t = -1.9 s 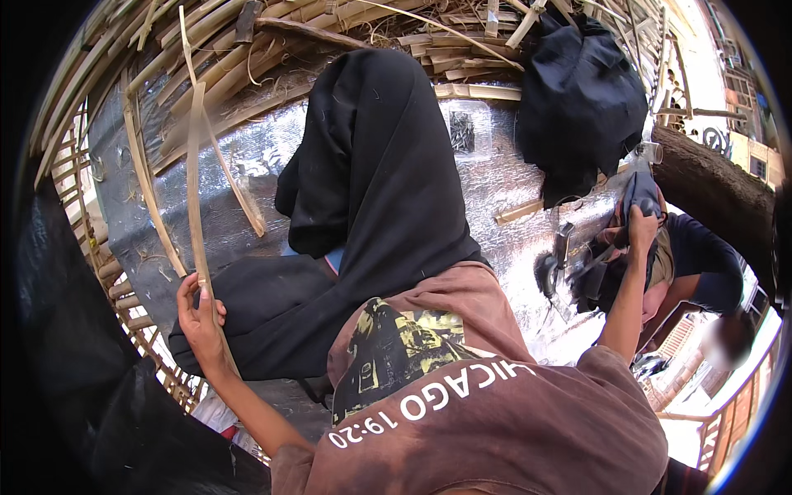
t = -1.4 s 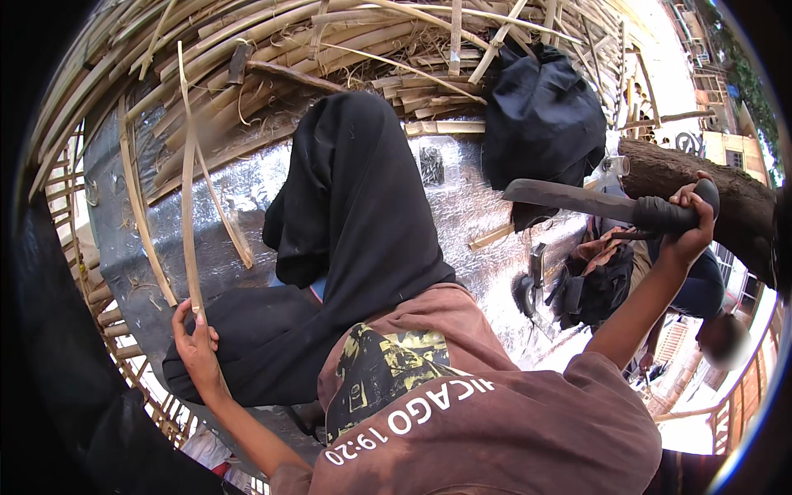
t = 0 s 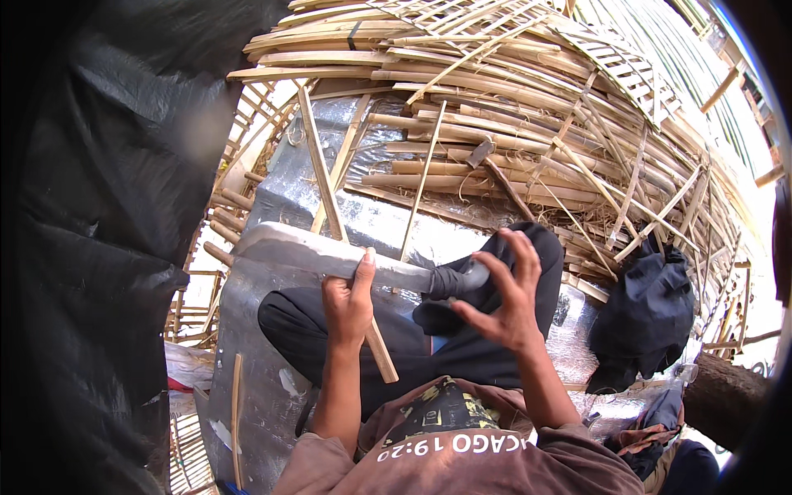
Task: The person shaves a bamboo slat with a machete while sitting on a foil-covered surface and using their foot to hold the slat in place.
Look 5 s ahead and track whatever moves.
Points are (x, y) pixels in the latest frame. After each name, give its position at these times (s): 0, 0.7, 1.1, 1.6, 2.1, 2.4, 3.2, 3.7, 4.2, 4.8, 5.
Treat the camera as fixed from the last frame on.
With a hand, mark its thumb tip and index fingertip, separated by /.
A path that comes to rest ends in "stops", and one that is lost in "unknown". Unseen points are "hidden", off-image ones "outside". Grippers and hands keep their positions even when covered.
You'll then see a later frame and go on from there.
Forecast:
machete with black wrapped handle: (365, 264) (409, 210) (443, 219) (439, 226) (387, 204) (373, 200) (318, 206) (319, 196) (310, 198) (336, 189) (325, 189)
flat bamboo slat: (339, 229) (313, 223) (275, 186) (286, 183) (299, 175) (298, 165) (287, 177) (289, 165) stops
left hand: (365, 253)/(376, 265) (273, 199)/(308, 218) (251, 169)/(266, 183) (244, 150)/(269, 176) (253, 144)/(278, 167) (267, 135)/(278, 141) (192, 155)/(215, 150) (202, 142)/(224, 136) (207, 140)/(227, 136) (223, 133)/(209, 126) (232, 134)/(212, 123)
right hand: (460, 299)/(490, 242) (411, 297)/(434, 263) (433, 297)/(452, 268) (435, 300)/(450, 273) (396, 292)/(406, 256) (383, 292)/(395, 253) (359, 294)/(362, 259) (362, 292)/(366, 257) (357, 294)/(359, 256) (363, 262)/(370, 239) (364, 268)/(367, 241)

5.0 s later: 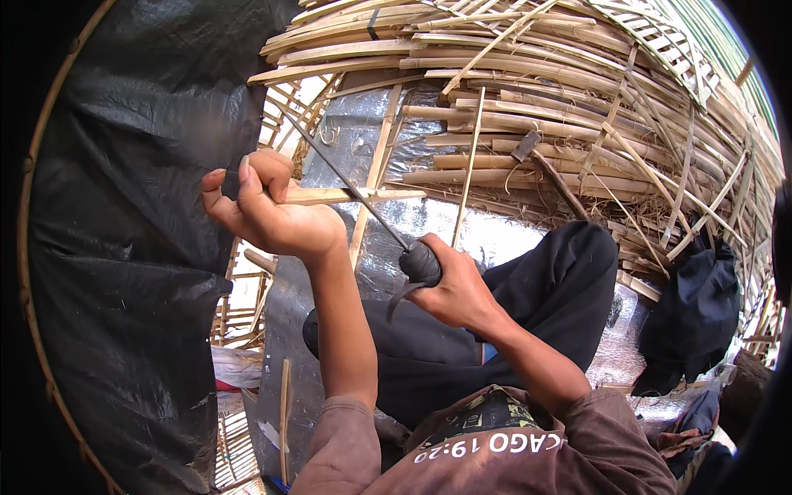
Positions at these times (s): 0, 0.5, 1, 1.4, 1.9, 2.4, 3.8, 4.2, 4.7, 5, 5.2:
machete with black wrapped handle: (364, 200) (374, 192) (342, 199) (364, 200) (348, 194) (344, 176) (374, 179) (382, 176) (371, 183) (366, 159) (372, 180)
flat bamboo slat: (316, 196) (323, 182) (342, 199) (344, 202) (346, 184) (359, 168) (350, 169) (334, 170) (329, 176) (331, 172) (337, 170)
left hand: (243, 165)/(219, 155) (256, 140)/(236, 139) (223, 168)/(218, 177) (214, 177)/(207, 184) (242, 140)/(227, 145) (258, 119)/(241, 122) (255, 119)/(239, 126) (242, 130)/(229, 138) (242, 144)/(228, 147) (246, 135)/(231, 139) (250, 128)/(235, 134)
right hand: (412, 285)/(415, 254) (414, 274)/(423, 252) (396, 286)/(401, 256) (407, 285)/(416, 258) (399, 287)/(406, 256) (408, 274)/(415, 247) (411, 264)/(423, 247) (400, 265)/(414, 251) (413, 264)/(422, 252) (406, 270)/(420, 251) (416, 265)/(428, 250)

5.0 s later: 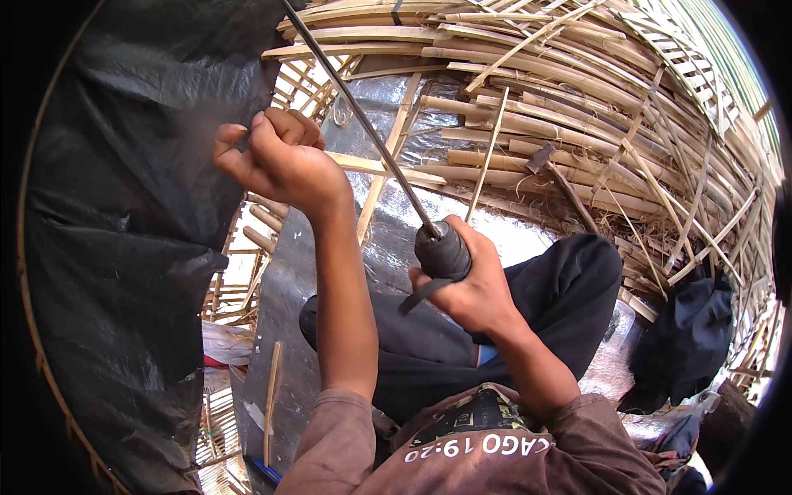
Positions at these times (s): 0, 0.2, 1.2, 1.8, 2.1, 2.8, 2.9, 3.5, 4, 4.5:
machete with black wrapped handle: (384, 151) (385, 172) (386, 177) (391, 173) (405, 176) (438, 172) (416, 152) (349, 217) (345, 218) (378, 206)
flat bamboo slat: (346, 162) (353, 161) (351, 170) (353, 167) (358, 166) (346, 167) (339, 174) (371, 218) (369, 219) (361, 228)
left hand: (258, 115)/(241, 118) (263, 108)/(245, 113) (263, 113)/(243, 120) (253, 127)/(264, 118) (257, 118)/(260, 117) (228, 149)/(253, 135) (226, 155)/(247, 147) (278, 239)/(262, 221) (271, 245)/(230, 232) (273, 247)/(221, 232)
right hand: (415, 271)/(431, 253) (422, 265)/(435, 250) (428, 265)/(440, 254) (425, 260)/(438, 249) (419, 265)/(429, 260) (452, 247)/(462, 236) (436, 245)/(449, 233) (412, 301)/(424, 280) (421, 310)/(428, 287) (430, 283)/(437, 266)

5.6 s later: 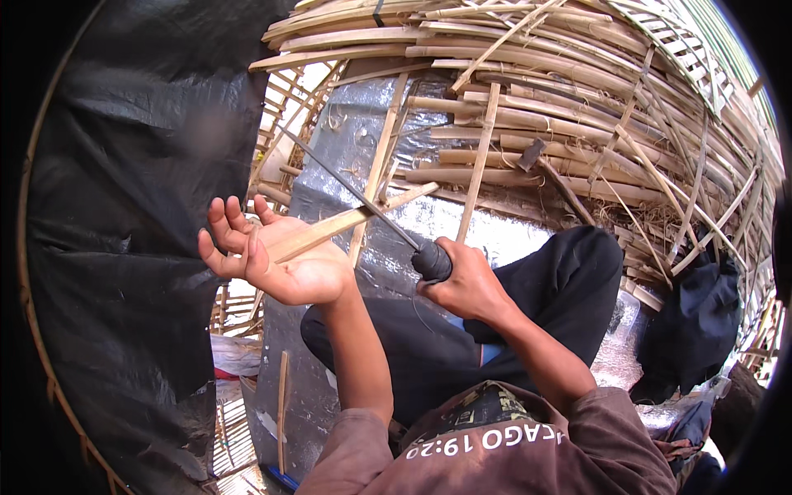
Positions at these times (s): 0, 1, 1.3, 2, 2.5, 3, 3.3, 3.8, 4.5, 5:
machete with black wrapped handle: (369, 205) (328, 209) (381, 193) (321, 201) (379, 188) (437, 202) (415, 195) (424, 199) (393, 202) (389, 196)
flat bamboo slat: (338, 224) (313, 202) (312, 196) (324, 187) (321, 183) (330, 172) (306, 174) (326, 166) (309, 172) (312, 164)
left hand: (241, 245)/(199, 230) (215, 213)/(190, 203) (211, 188)/(193, 180) (223, 177)/(202, 170) (218, 170)/(203, 156) (228, 152)/(217, 130) (166, 140)/(172, 109) (206, 130)/(212, 101) (184, 145)/(196, 122) (191, 135)/(203, 114)
right hand: (423, 285)/(433, 265) (395, 292)/(406, 270) (421, 266)/(433, 252) (407, 281)/(415, 260) (419, 264)/(430, 250) (451, 250)/(465, 244) (443, 258)/(456, 251) (442, 256)/(454, 249) (428, 270)/(440, 259) (428, 271)/(438, 259)

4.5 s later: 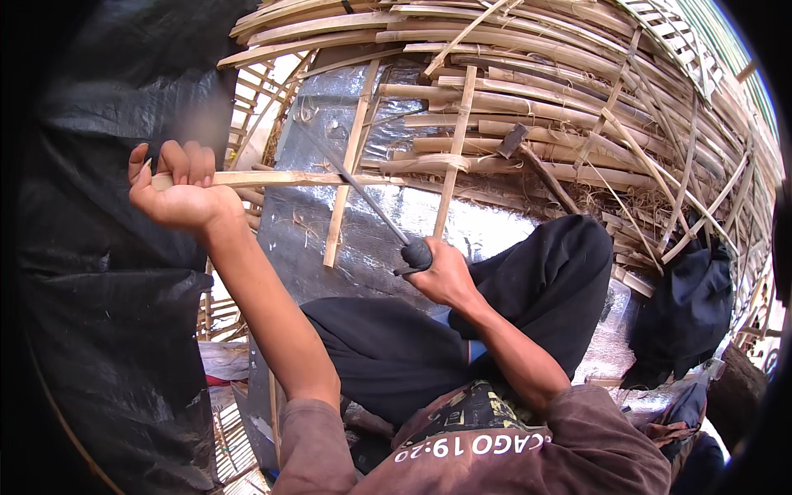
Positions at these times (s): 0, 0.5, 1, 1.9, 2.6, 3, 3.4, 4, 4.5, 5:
machete with black wrapped handle: (369, 200) (364, 194) (387, 209) (332, 231) (288, 236) (308, 237) (313, 241) (333, 233) (448, 165) (442, 178)
flat bamboo slat: (272, 178) (275, 170) (277, 189) (213, 228) (210, 228) (215, 231) (216, 226) (215, 219) (214, 229) (208, 239)
left hand: (140, 163)/(150, 135) (145, 152)/(157, 126) (143, 190)/(147, 163) (100, 233)/(100, 216) (103, 233)/(105, 223) (105, 231)/(110, 223) (106, 228)/(113, 223) (105, 216)/(109, 207) (105, 230)/(108, 212) (107, 247)/(111, 226)
right hand: (409, 270)/(421, 257) (409, 271)/(419, 258) (413, 278)/(426, 264) (375, 280)/(389, 268) (365, 288)/(375, 275) (377, 289)/(388, 276) (381, 294)/(395, 284) (402, 292)/(412, 275) (496, 214)/(509, 197) (439, 195)/(451, 185)

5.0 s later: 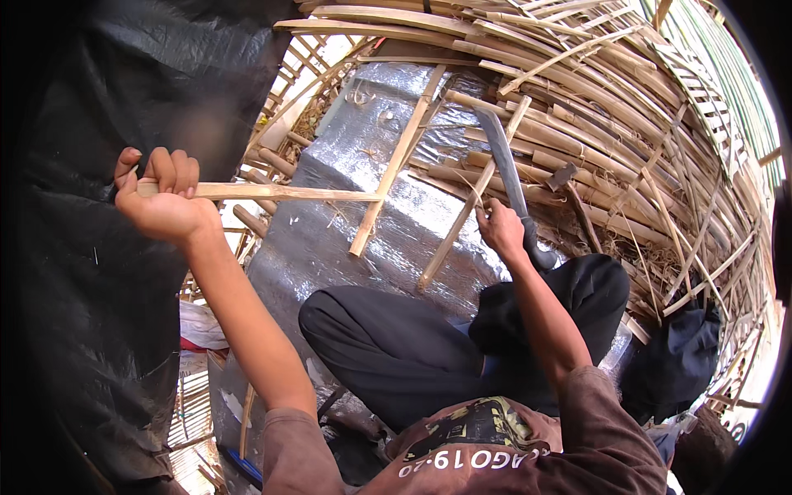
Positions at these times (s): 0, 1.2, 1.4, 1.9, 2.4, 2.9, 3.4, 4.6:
machete with black wrapped handle: (515, 192) (515, 192) (515, 192) (515, 192) (515, 192) (515, 192) (519, 202) (409, 226)
flat bamboo slat: (257, 192) (224, 224) (263, 231) (419, 249) (491, 182) (290, 209) (262, 197) (255, 216)
left hand: (130, 167)/(142, 143) (109, 276)/(103, 252) (129, 307)/(124, 292) (208, 281)/(204, 276) (238, 250)/(225, 202) (110, 155)/(166, 141) (123, 190)/(168, 178) (121, 214)/(166, 218)
right hand: (479, 210)/(491, 202) (467, 260)/(465, 249) (440, 277)/(439, 264) (522, 221)/(499, 213) (471, 209)/(464, 199) (495, 216)/(512, 190) (515, 241)/(533, 223) (433, 292)/(438, 268)

